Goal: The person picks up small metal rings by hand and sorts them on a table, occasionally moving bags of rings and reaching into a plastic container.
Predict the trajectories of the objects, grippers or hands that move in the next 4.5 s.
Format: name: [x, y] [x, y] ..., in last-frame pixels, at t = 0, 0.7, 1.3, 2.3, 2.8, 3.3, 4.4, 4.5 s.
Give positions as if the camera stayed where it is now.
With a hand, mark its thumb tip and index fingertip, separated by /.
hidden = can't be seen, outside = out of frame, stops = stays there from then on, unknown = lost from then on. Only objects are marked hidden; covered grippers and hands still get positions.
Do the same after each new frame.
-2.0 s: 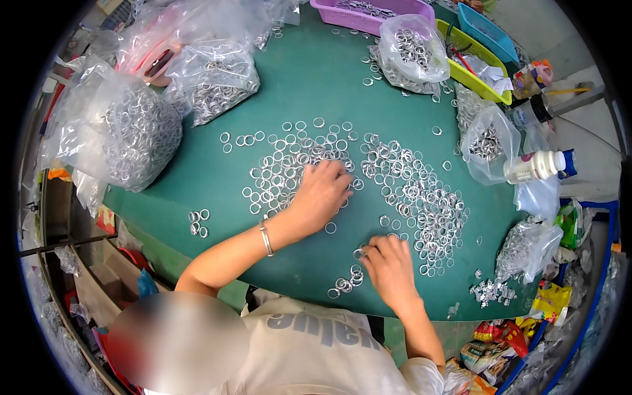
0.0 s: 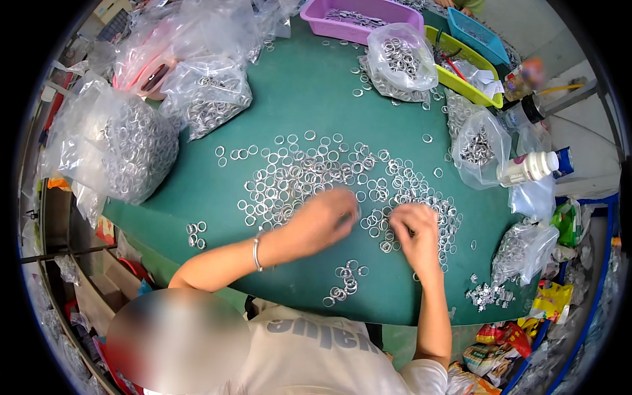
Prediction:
left hand: [349, 223]/[352, 216] [344, 186]/[344, 179] [339, 185]/[343, 180] [372, 168]/[379, 159] [363, 152]/[371, 148] [354, 262]/[366, 258] [357, 278]/[371, 269] [357, 279]/[370, 269]
right hand: [391, 224]/[392, 216] [379, 229]/[383, 228] [366, 241]/[372, 240] [394, 162]/[398, 156] [366, 247]/[366, 241] [383, 199]/[385, 194] [415, 197]/[417, 188] [419, 197]/[420, 189]

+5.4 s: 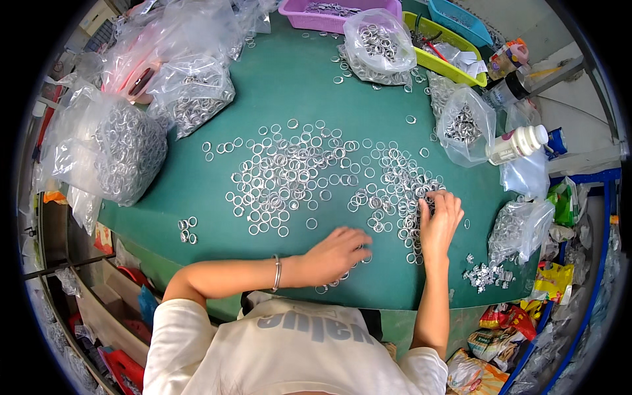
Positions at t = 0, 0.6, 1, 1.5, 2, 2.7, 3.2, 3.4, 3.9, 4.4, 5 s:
left hand: [352, 261]/[370, 252] [366, 202]/[369, 196] [349, 246]/[358, 240] [346, 246]/[365, 237] [361, 213]/[365, 207] [358, 199]/[365, 195] [357, 241]/[367, 234] [359, 258]/[373, 246] [352, 263]/[365, 254] [338, 245]/[354, 236] [346, 245]/[358, 240]
right hand: [424, 201]/[428, 197] [417, 207]/[423, 202] [389, 238]/[390, 230] [384, 240]/[387, 233] [408, 223]/[430, 205] [432, 187]/[437, 181] [370, 256]/[375, 250] [401, 237]/[410, 231] [418, 238]/[421, 236] [402, 239]/[409, 227] [399, 238]/[404, 232]

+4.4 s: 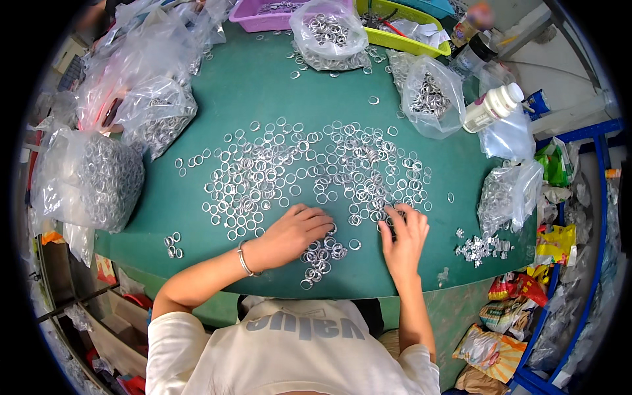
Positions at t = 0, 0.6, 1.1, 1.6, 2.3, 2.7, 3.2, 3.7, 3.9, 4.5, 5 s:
handful of metal rings: [323, 256] [323, 256] [324, 255] [320, 252] [317, 255] [309, 271] [299, 295] [115, 222] [58, 136] hidden hidden
left hand: [317, 239]/[332, 227] [326, 237]/[337, 230] [306, 245]/[324, 231] [313, 233]/[316, 225] [302, 279]/[310, 277] [294, 274]/[327, 290] [309, 276]/[322, 282] [101, 207]/[103, 201] [45, 148]/[50, 131] [168, 190]/[156, 166] [228, 184]/[224, 178]
right hand: [383, 223]/[388, 210] [379, 222]/[383, 215] [360, 252]/[362, 240] [332, 253]/[332, 228] [321, 251]/[317, 221] [304, 285]/[297, 261] [304, 322]/[290, 319] [317, 273]/[309, 272] [305, 281]/[297, 279] [298, 214]/[293, 203] [276, 205]/[269, 189]

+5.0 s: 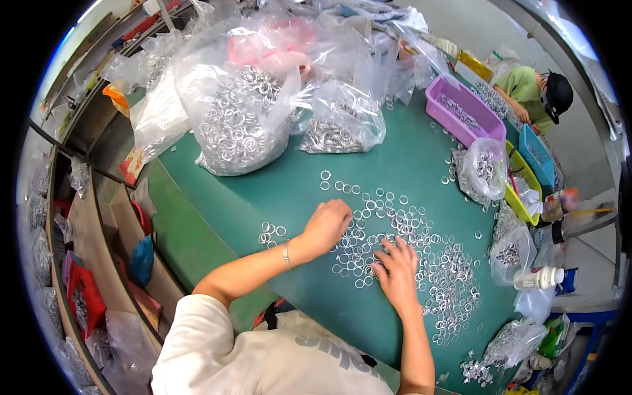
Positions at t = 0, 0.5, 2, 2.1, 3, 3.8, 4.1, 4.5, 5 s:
left hand: [347, 221]/[349, 214] [329, 262]/[344, 274] [373, 290]/[395, 283] [378, 280]/[399, 274] [384, 261]/[396, 260] [418, 260]/[429, 260] [407, 269]/[429, 266] [402, 297]/[422, 295] [392, 317]/[410, 312]
right hand: [375, 263]/[379, 250] [371, 258]/[375, 251] [413, 290]/[417, 283] [426, 293]/[430, 289] [401, 298]/[406, 284] [447, 297]/[454, 289] [436, 293]/[443, 289] [445, 316]/[451, 313] [388, 333]/[393, 332]

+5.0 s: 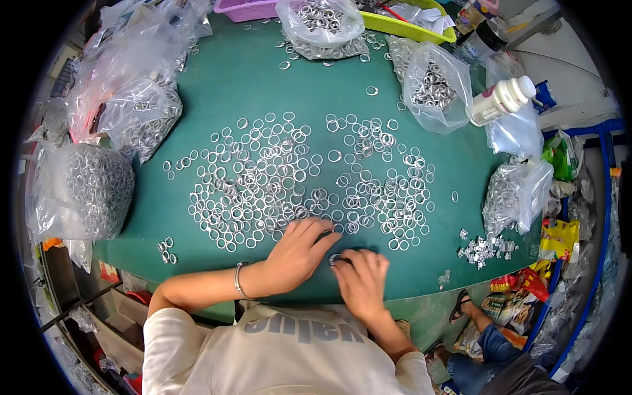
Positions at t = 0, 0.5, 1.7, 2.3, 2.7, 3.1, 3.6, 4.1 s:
small clear bag of metal rings: [322, 25] [322, 25] [322, 25] [322, 25] [322, 25] [321, 24] [313, 17] [214, 33]
left hand: [322, 251]/[338, 234] [308, 280]/[330, 262] [334, 247]/[341, 222] outside [348, 89]/[360, 74] [324, 48]/[290, 10] outside [196, 13]/[192, 20]
right hand: [336, 267]/[338, 264] [366, 250]/[375, 231] [350, 242]/[356, 225] [371, 228]/[373, 211] [377, 139]/[392, 113] [368, 57]/[374, 39] [359, 47]/[359, 36] [327, 74]/[330, 59]

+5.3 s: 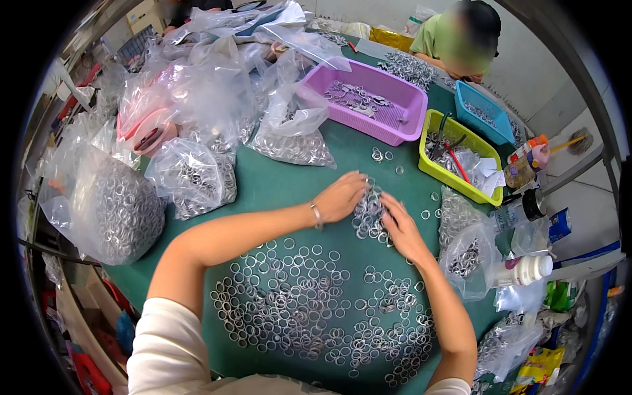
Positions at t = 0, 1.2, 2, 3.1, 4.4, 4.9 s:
cluster of loose metal rings: [370, 212] [379, 251] [379, 258] hidden hidden hidden
left hand: [360, 194]/[368, 186] [366, 231]/[380, 227] [359, 260]/[373, 246] [115, 270]/[120, 261] [135, 162]/[137, 160] [131, 171]/[133, 169]
right hand: [380, 219]/[378, 203] [408, 233]/[405, 222] [406, 239]/[398, 229] [278, 345]/[278, 336] [298, 349]/[298, 343] [314, 237]/[328, 205]

